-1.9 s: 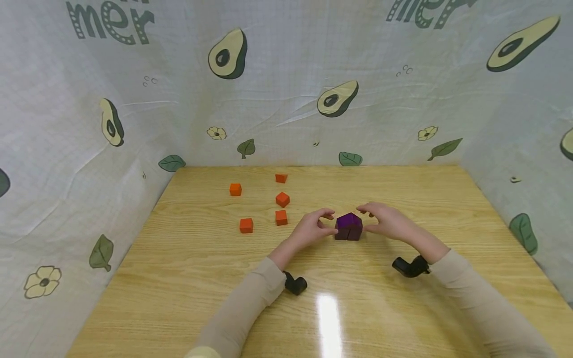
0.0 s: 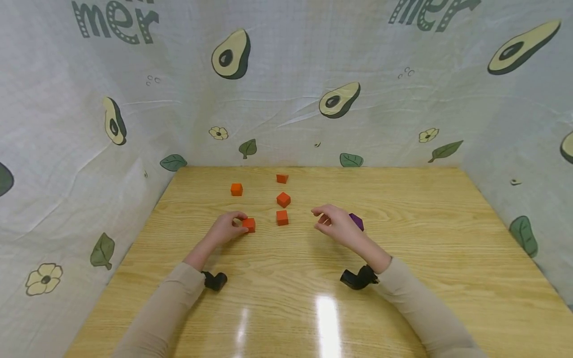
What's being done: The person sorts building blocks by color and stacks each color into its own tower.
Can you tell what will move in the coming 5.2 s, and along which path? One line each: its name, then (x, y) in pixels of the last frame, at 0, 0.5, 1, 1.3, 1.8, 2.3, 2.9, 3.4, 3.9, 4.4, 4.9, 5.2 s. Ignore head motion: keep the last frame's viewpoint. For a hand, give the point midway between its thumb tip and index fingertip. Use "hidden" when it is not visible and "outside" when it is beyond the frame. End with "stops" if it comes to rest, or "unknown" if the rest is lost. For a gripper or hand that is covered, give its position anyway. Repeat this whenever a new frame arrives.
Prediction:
red-orange cube block: (249, 226) (257, 228) (265, 234) stops
red-orange cube block: (282, 218) (282, 218) (282, 218) (282, 218) (282, 218) (282, 218) (281, 217) (281, 217) (283, 222) (281, 233) stops
left hand: (247, 225) (256, 228) (266, 235) stops
right hand: (314, 222) (305, 221) (295, 221) (290, 221) (275, 232) (274, 235) (281, 214) (281, 217) (281, 222) (280, 234) stops

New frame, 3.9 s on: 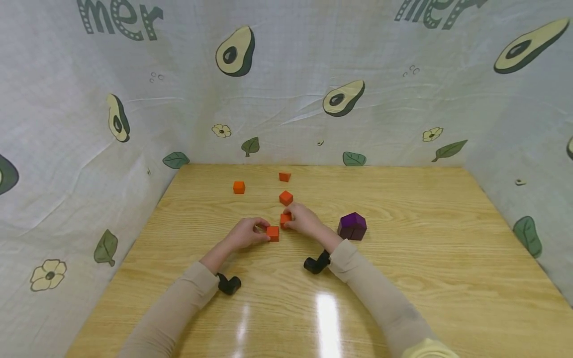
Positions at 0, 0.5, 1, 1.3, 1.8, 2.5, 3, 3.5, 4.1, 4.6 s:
red-orange cube block: (286, 221) (284, 231) stops
left hand: (271, 234) (270, 234) (270, 235) (270, 235) (270, 235) (271, 235) (271, 235) (271, 235) (272, 233) (243, 196)
right hand: (284, 221) (283, 232) stops

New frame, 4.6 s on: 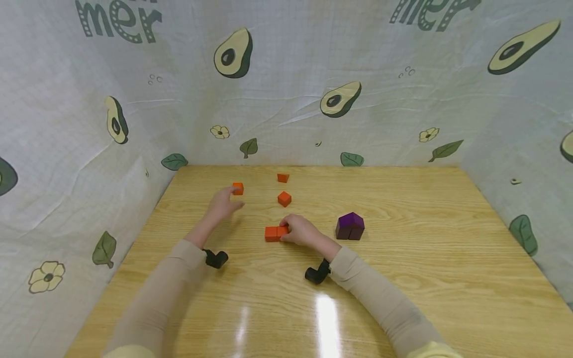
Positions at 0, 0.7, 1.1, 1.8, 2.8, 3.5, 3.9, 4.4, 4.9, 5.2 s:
bright orange cube block: (238, 188) (238, 187) (238, 188) (257, 184) (273, 206) (276, 214) (279, 222) (281, 227) stops
left hand: (241, 197) (234, 184) (236, 191) (254, 185) (272, 209) (274, 216) (278, 224) (280, 228) stops

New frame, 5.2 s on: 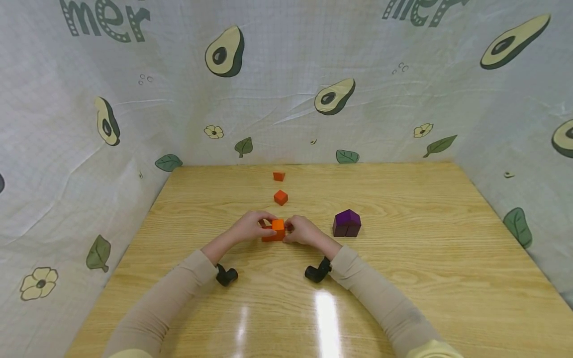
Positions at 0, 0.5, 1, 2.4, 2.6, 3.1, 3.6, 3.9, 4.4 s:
red-orange cube block: (281, 197) (281, 197) (281, 197) (281, 197) (281, 197) (281, 197) (281, 197) (281, 198) (269, 201)
left hand: (277, 228) (277, 229) (277, 229) (277, 229) (277, 228) (272, 202) (279, 194) (283, 200) (276, 202)

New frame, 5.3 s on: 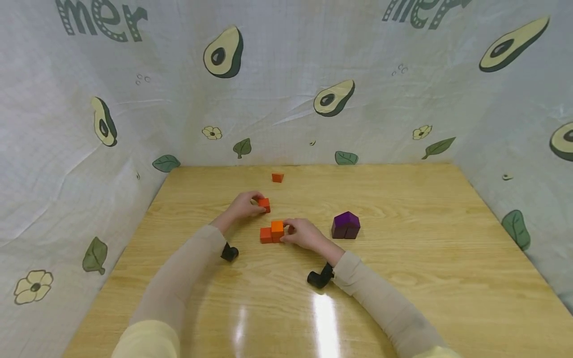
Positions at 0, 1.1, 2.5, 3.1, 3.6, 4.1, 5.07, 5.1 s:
red-orange cube block: (264, 205) (260, 221) (264, 228) stops
left hand: (264, 205) (260, 224) (266, 232) (264, 237) stops

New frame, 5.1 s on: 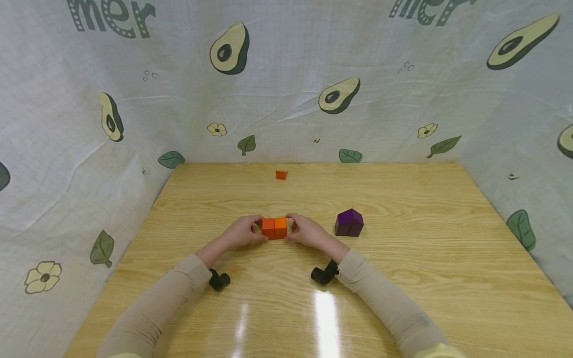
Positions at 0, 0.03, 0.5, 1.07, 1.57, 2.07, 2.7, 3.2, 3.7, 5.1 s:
orange triangular block: (281, 175) (281, 175) (281, 175) (281, 175) (277, 176) hidden hidden (285, 195) (288, 197) (281, 188)
right hand: (286, 228) (286, 228) (292, 198) (285, 169) (276, 171) (275, 180) unknown

